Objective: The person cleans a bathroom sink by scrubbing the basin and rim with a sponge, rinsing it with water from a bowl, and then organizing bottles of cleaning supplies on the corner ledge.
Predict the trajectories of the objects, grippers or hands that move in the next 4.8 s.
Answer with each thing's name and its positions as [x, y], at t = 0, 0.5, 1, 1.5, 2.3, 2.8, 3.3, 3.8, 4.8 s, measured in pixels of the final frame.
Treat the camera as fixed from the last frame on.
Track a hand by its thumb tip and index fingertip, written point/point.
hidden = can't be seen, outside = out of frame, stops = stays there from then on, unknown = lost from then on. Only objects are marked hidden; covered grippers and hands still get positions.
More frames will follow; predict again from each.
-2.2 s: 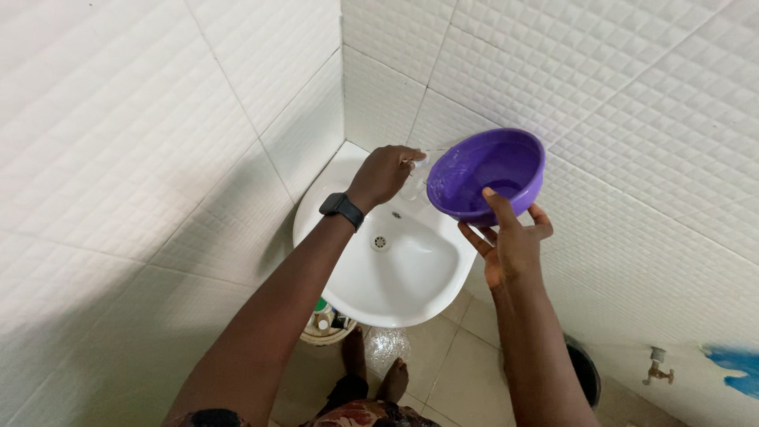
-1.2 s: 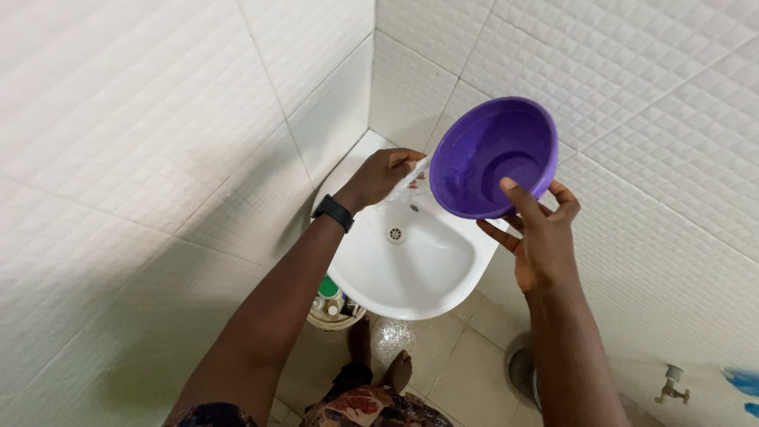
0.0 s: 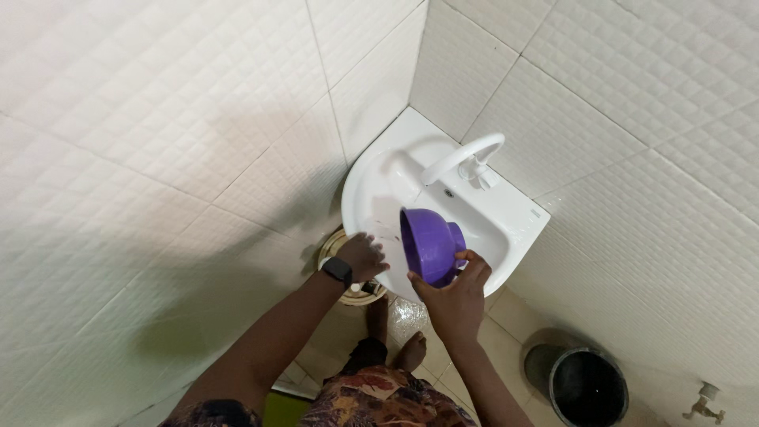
purple plastic bowl: [429, 247] [492, 273] [489, 270] [518, 291] [414, 244] [412, 245] [419, 247] [423, 246] [523, 272]
left hand: [387, 265]/[372, 264] [386, 287]/[385, 274] [390, 288]/[388, 279] [445, 277]/[445, 268] [399, 254]/[394, 255] [393, 249]/[389, 251] [396, 249]/[391, 251] [399, 248]/[395, 248] [469, 280]/[466, 262]
right hand: [411, 274]/[463, 256] [479, 300]/[532, 288] [484, 290]/[536, 285] [555, 329]/[549, 323] [481, 181]/[496, 168] [467, 159]/[476, 154] [472, 156]/[466, 167] [475, 178]/[474, 183] [557, 302]/[599, 277]

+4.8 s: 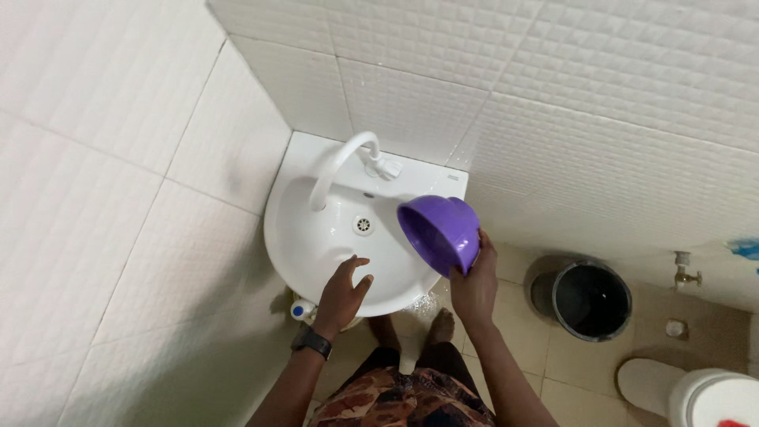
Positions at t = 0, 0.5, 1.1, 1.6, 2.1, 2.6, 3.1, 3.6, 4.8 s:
purple plastic bowl: [440, 235] [533, 268] [584, 304] [576, 284] [576, 284] [576, 284] [576, 284] [576, 284] hidden
white bleach bottle with blue cap: [301, 311] [301, 311] [301, 311] [301, 311] [301, 311] [301, 311] [301, 311] [301, 311] [204, 310]
left hand: [371, 277]/[366, 258] [497, 275]/[499, 264] [589, 290]/[583, 284] [572, 286]/[566, 283] [533, 262]/[529, 263] [432, 288]/[423, 289] [345, 336]/[327, 300] [252, 349]/[251, 336] [198, 319]/[198, 309]
right hand: [457, 263]/[482, 227] [564, 299]/[560, 295] [597, 317]/[591, 316] [594, 311]/[588, 315] [543, 261]/[535, 265] [466, 269]/[466, 264] [380, 295]/[378, 268] [270, 338]/[267, 327] [239, 323]/[236, 312]

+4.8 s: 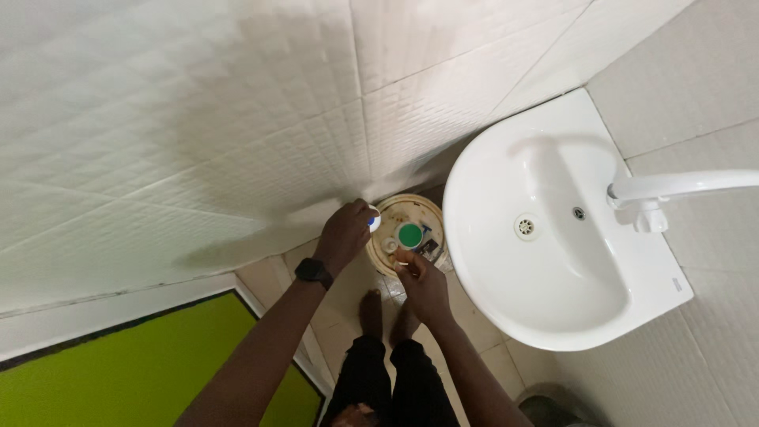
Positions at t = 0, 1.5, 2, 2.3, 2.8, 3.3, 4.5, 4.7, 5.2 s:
white bleach bottle with blue cap: [372, 221] [611, 115] [580, 126] [579, 127] [618, 115] [610, 74] stops
Dettol bottle with green label: [414, 282] [414, 282] [414, 282] [414, 282] [414, 282] [414, 282] [414, 282] [414, 282] [403, 228]
slim white and yellow spray bottle: [389, 246] [389, 246] [389, 246] [389, 246] [389, 246] [389, 246] hidden hidden [366, 214]
left hand: [365, 226]/[374, 217] [488, 285]/[481, 211] [465, 276]/[459, 228] [468, 274]/[462, 232] [460, 282]/[455, 235] [394, 287]/[390, 256] [379, 202]/[382, 197] [377, 198]/[377, 195] [371, 200]/[370, 193]
right hand: [398, 268]/[399, 253] [686, 112]/[745, 79] [629, 120]/[661, 85] [631, 119]/[668, 86] [710, 92]/outside [440, 292]/[437, 274] [394, 199]/[404, 176] [393, 198]/[404, 174] [398, 229]/[420, 221]

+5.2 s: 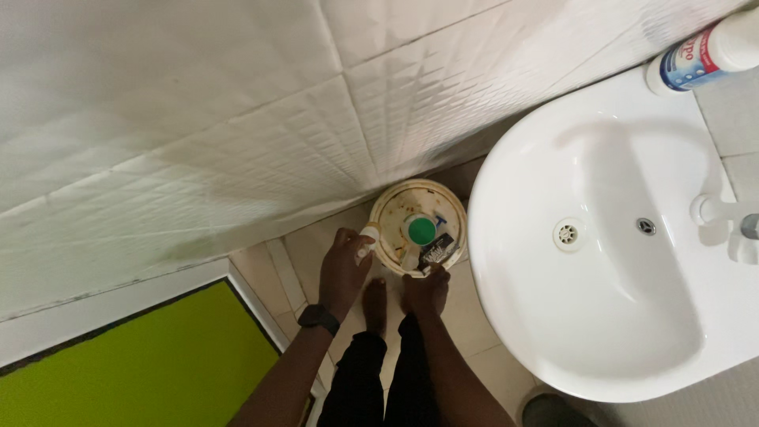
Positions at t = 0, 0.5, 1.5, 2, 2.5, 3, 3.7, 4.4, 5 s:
Dettol bottle with green label: [414, 272] [419, 259] hidden outside outside [750, 164] [652, 61] stops
slim white and yellow spray bottle: [366, 241] [369, 253] outside outside [739, 265] [716, 266] outside [755, 153] [733, 159]
right hand: [406, 273]/[435, 262] [411, 262]/[429, 261] outside outside outside outside outside outside outside

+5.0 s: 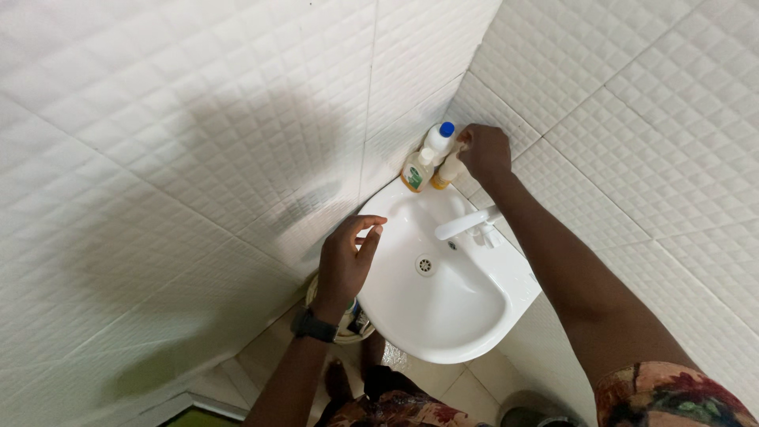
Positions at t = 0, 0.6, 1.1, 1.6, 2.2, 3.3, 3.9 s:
slim white and yellow spray bottle: [449, 166] [423, 129] stops
small black packet: [358, 320] [358, 320] [358, 320] [358, 320] [319, 253] [224, 263] [409, 184]
left hand: [379, 228]/[385, 219] [322, 253]/[328, 241] [271, 295]/[277, 286] [300, 289]/[304, 284] [307, 292]/[312, 286] [316, 285]/[316, 282] [329, 252]/[336, 238]
right hand: [459, 157]/[462, 143] [460, 149]/[465, 136] [304, 334]/[304, 326] [352, 299]/[356, 292] [345, 267]/[355, 267] [310, 305]/[329, 275] [423, 190]/[432, 186]

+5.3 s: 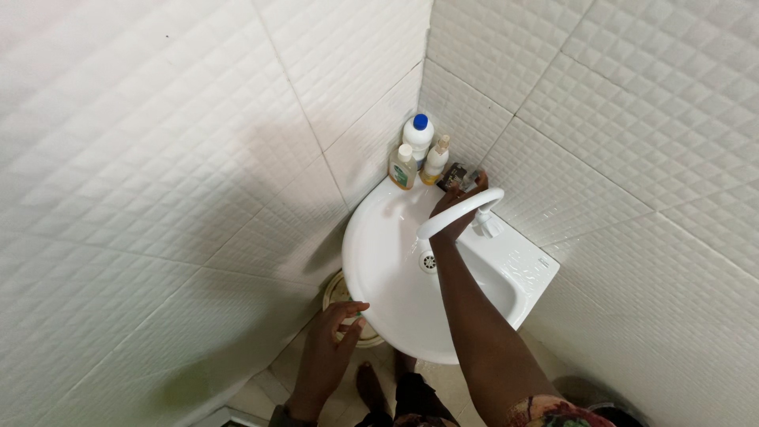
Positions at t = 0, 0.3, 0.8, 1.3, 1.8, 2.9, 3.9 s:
small black packet: [458, 179] [467, 180] [459, 215] stops
left hand: [362, 318]/[366, 304] [369, 320]/[374, 307] [379, 329]/[382, 341] [406, 357]/[373, 290] [390, 345]/[371, 287] [393, 342]/[387, 291] [392, 346]/[384, 295]
right hand: [452, 186]/[479, 175] [444, 202]/[474, 183] [477, 326]/[481, 333] [459, 347]/[491, 303] [443, 361]/[475, 317] [419, 352]/[445, 307] [421, 350]/[447, 305]

